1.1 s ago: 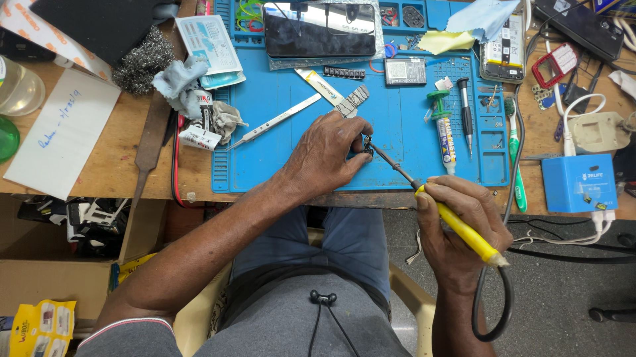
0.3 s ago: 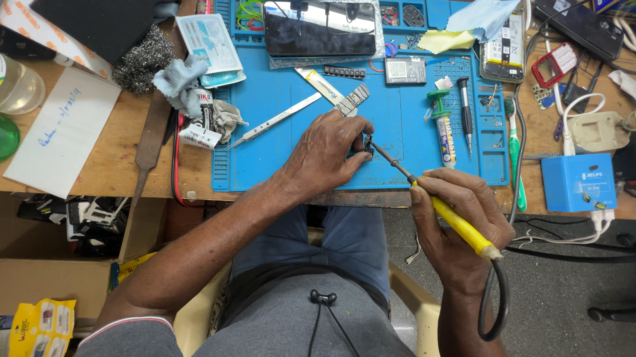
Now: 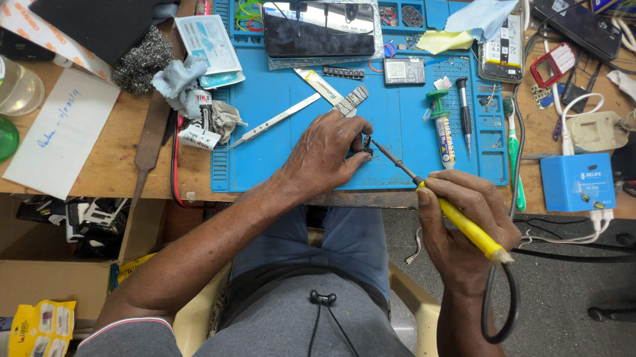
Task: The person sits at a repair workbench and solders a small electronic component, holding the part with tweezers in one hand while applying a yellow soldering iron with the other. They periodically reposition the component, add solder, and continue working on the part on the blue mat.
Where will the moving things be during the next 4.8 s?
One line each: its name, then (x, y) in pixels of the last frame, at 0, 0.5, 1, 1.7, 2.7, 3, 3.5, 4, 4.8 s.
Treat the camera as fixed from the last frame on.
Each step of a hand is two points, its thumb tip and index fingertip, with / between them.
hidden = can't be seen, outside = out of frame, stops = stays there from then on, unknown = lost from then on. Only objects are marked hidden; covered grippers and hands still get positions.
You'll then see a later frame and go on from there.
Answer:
yellow soldering iron: (445, 207) (443, 204) (442, 205) (455, 205) (440, 204) (490, 220) (526, 240) (519, 218) (469, 161)
small electronic component: (367, 145) (366, 144) (366, 144) (367, 144) (367, 143) (369, 143) (360, 148) (358, 139) (359, 128)
left hand: (366, 161)/(367, 139) (366, 160)/(366, 139) (366, 161)/(367, 139) (366, 160)/(366, 139) (367, 160)/(368, 139) (367, 155)/(374, 138) (352, 148)/(357, 142) (347, 152)/(345, 139) (349, 150)/(354, 136)
right hand: (421, 187)/(433, 182) (419, 185)/(431, 179) (418, 185)/(430, 179) (431, 183)/(441, 185) (418, 187)/(429, 185) (473, 201)/(482, 200) (528, 232)/(526, 227) (531, 224)/(531, 216) (457, 150)/(465, 147)

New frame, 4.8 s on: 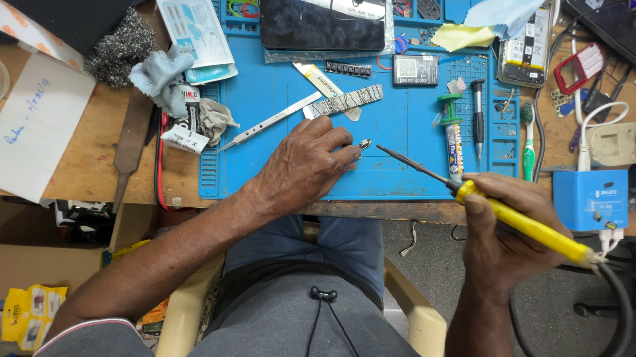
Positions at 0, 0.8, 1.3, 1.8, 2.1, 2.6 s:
yellow soldering iron: (489, 204) (460, 189) (456, 185) (453, 183) (456, 173) (458, 163)
left hand: (351, 169)/(357, 154) (339, 166)/(355, 153) stops
right hand: (476, 191)/(485, 185) (444, 169)/(450, 173) (441, 163)/(446, 169) (437, 162)/(443, 163) (438, 155)/(446, 155) (440, 145)/(447, 145)

